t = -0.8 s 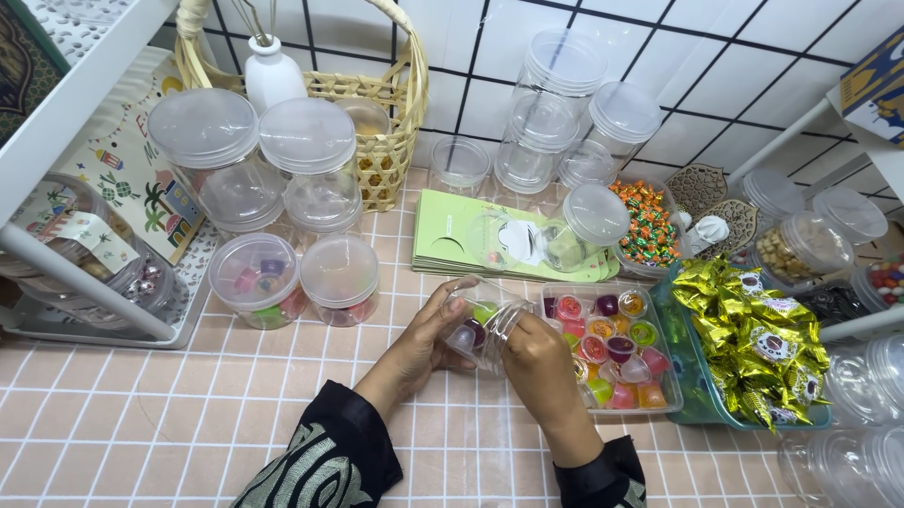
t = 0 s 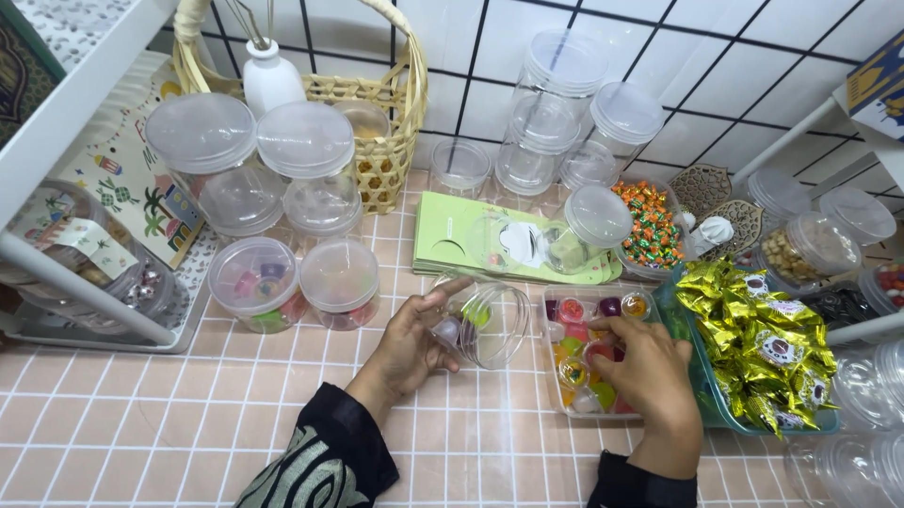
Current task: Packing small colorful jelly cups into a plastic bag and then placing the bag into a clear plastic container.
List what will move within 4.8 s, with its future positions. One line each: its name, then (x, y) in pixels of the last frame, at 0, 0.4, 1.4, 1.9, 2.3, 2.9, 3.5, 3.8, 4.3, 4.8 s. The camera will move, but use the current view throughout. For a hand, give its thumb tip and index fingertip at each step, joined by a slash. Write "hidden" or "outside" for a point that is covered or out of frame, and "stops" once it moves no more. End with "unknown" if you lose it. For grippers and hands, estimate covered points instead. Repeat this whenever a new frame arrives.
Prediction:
pink jelly cup: (599, 351) (562, 321) (482, 300) (486, 304) (479, 297) (480, 298) (482, 297) (486, 300) hidden hidden
orange jelly cup: (601, 332) (601, 332) (601, 332) (601, 332) hidden hidden (580, 319) (507, 336) (491, 319) (483, 309)
left hand: (436, 297)/(472, 278) (431, 280)/(475, 280) (454, 294)/(481, 291) (457, 297)/(487, 294) (439, 282)/(479, 288) (432, 283)/(472, 288) (440, 294)/(474, 286) (452, 310)/(477, 286) (463, 305)/(486, 291) (461, 299)/(490, 296)
right hand: (592, 362)/(588, 329) (569, 343)/(573, 330) (496, 332)/(495, 317) (503, 331)/(501, 324) (590, 330)/(592, 331) (594, 348)/(595, 331) (601, 310)/(599, 316) (521, 323)/(520, 318) (513, 334)/(509, 327) (508, 331)/(496, 320)

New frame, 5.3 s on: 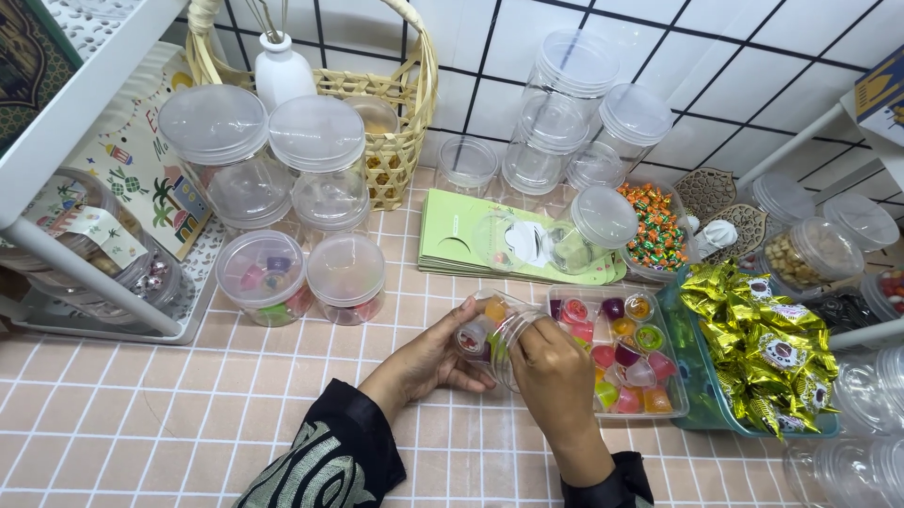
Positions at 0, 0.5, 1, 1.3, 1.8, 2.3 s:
left hand: (474, 301)/(502, 305) (469, 296)/(499, 317) (462, 291)/(488, 318) (460, 290)/(485, 315) stops
right hand: (512, 331)/(520, 343) (548, 323)/(542, 323) (607, 320)/(607, 312) (588, 341)/(587, 327) (566, 363)/(561, 347) (565, 370)/(563, 349)

